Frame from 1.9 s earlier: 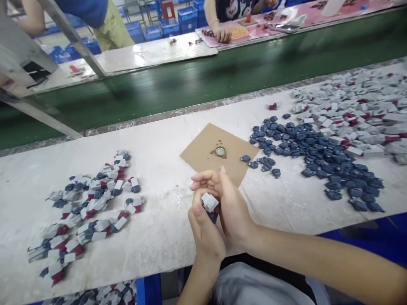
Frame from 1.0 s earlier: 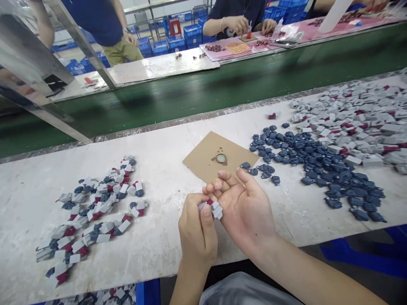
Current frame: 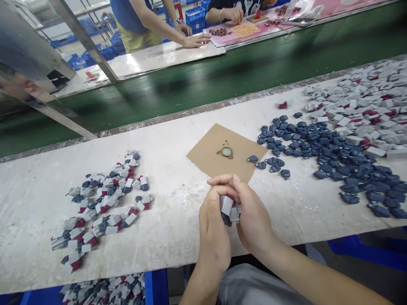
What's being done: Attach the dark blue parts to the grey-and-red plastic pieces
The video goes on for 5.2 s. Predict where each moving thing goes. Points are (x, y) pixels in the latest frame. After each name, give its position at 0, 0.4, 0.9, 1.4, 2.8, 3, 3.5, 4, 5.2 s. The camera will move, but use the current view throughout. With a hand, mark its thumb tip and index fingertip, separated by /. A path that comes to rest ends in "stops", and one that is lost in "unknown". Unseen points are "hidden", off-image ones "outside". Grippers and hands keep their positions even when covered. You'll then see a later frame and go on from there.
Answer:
grey-and-red piece with dark blue part attached: (228, 209) (215, 209) (212, 214) (211, 203) (208, 191) (209, 192) (216, 200) (217, 206) (201, 204)
left hand: (213, 190)/(237, 198) (193, 187)/(229, 195) (188, 190)/(217, 215) (198, 198)/(204, 194) (209, 194)/(214, 201) (212, 195)/(214, 200) (219, 202)/(219, 206) (214, 206)/(222, 194) (185, 193)/(205, 200)
right hand: (230, 176)/(209, 184) (239, 182)/(217, 181) (223, 208)/(209, 191) (210, 216)/(217, 191) (216, 196)/(217, 192) (215, 198)/(218, 195) (233, 166)/(219, 175) (217, 171)/(198, 194) (228, 168)/(198, 185)

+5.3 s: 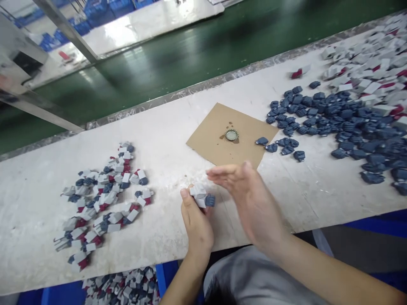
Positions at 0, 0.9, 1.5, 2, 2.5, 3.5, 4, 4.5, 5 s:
grey-and-red plastic piece: hidden hidden hidden outside outside (226, 177) (216, 177) (215, 176) (213, 174)
dark blue plastic part: hidden hidden hidden hidden hidden (375, 150) (295, 162) (227, 130) (218, 132)
left hand: (182, 187)/(205, 197) (193, 193)/(210, 197) unknown
right hand: (247, 156)/(216, 173) (209, 202)/(218, 204) (354, 144)/(338, 138) outside outside (362, 158)/(341, 153) (295, 162)/(285, 157) (237, 134)/(227, 133) (243, 127)/(229, 130)

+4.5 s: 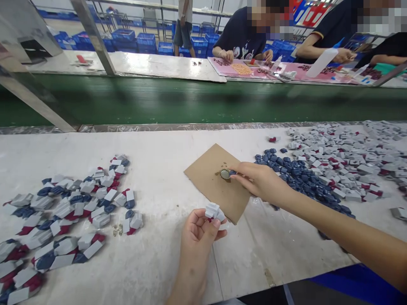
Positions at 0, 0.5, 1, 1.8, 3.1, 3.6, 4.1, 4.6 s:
grey-and-red plastic piece: (214, 213) (215, 213) (215, 213) (209, 216) hidden hidden hidden (135, 230)
dark blue plastic part: (231, 173) (225, 174) (224, 174) (224, 208) hidden hidden (145, 221) (145, 221)
grey-and-red plastic piece: hidden hidden hidden hidden hidden (380, 195) (381, 200) (250, 225)
right hand: (234, 176)/(225, 172) (239, 171)/(226, 170) (239, 174)/(223, 169) (229, 205)/(226, 205) (273, 185)/(243, 190) (373, 195)/(375, 195) (385, 210)/(369, 217) (316, 239)/(307, 228)

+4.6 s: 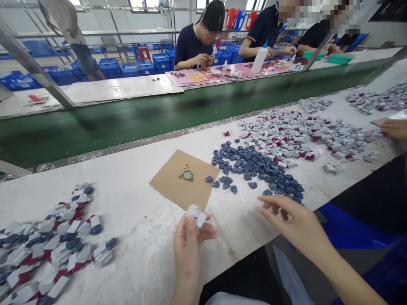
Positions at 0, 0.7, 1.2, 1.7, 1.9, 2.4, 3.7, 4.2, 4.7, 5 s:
grey-and-red plastic piece: (198, 216) (168, 226) (168, 226) (166, 224) (165, 223) (170, 228) (178, 233) (132, 246) stops
dark blue plastic part: hidden (243, 193) (199, 177) (192, 173) (192, 173) (196, 203) (192, 232) (127, 238) stops
grey-and-red plastic piece: hidden hidden hidden hidden hidden hidden hidden (293, 164) (271, 190) (212, 220)
left hand: (191, 211)/(202, 213) (158, 222)/(172, 224) (155, 219)/(174, 225) unknown
right hand: (257, 211)/(255, 204) (236, 196)/(236, 194) (190, 177)/(188, 175) (195, 171)/(184, 171) (195, 172)/(184, 169) (184, 203)/(180, 199) (185, 232)/(177, 232) (290, 167)/(295, 163) (268, 196)/(267, 186) (261, 201)/(259, 185)

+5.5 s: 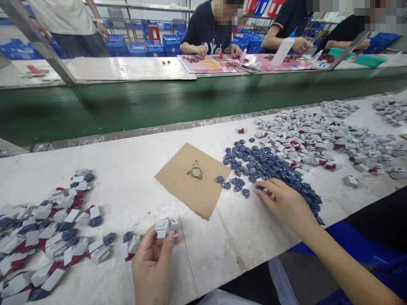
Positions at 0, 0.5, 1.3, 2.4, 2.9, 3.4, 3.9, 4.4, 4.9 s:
grey-and-red plastic piece: (166, 227) (167, 228) (175, 230) (187, 231) (160, 237) (130, 245) (98, 253) stops
dark blue plastic part: (260, 188) (193, 172) (189, 205) (195, 223) (168, 229) (139, 236) (108, 243) stops
grey-and-red plastic piece: hidden hidden hidden hidden (314, 169) (300, 175) (206, 220) (172, 226) (171, 225)
dark blue plastic part: hidden hidden hidden (280, 205) (280, 205) (280, 205) (280, 205) (264, 193) (197, 170)
left hand: (169, 227)/(164, 226) (167, 228)/(165, 224) (179, 229)/(173, 223) (190, 234)/(187, 226) unknown
right hand: (258, 190)/(255, 186) (200, 173)/(192, 172) (195, 203)/(185, 200) (197, 230)/(187, 233) (312, 170)/(311, 164) (298, 179)/(298, 172) (290, 209)/(288, 197) (261, 195)/(253, 193) (200, 171)/(192, 169)

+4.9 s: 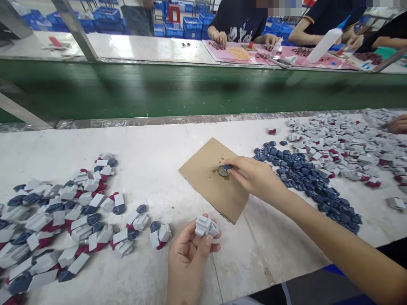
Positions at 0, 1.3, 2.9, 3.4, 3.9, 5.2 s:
grey-and-red plastic piece: (207, 227) (221, 238) hidden hidden hidden hidden
dark blue plastic part: (227, 168) (234, 236) hidden hidden hidden hidden
grey-and-red plastic piece: hidden hidden hidden (357, 163) (355, 173) (202, 223)
dark blue plastic part: hidden (311, 217) (311, 217) (311, 217) (311, 217) (235, 174)
left hand: (214, 230)/(206, 217) (230, 242)/(219, 228) unknown
right hand: (232, 170)/(222, 166) (245, 243)/(241, 251) (379, 208)/(381, 195) (362, 159)/(362, 156) (351, 177)/(343, 163) (239, 179)/(230, 174)

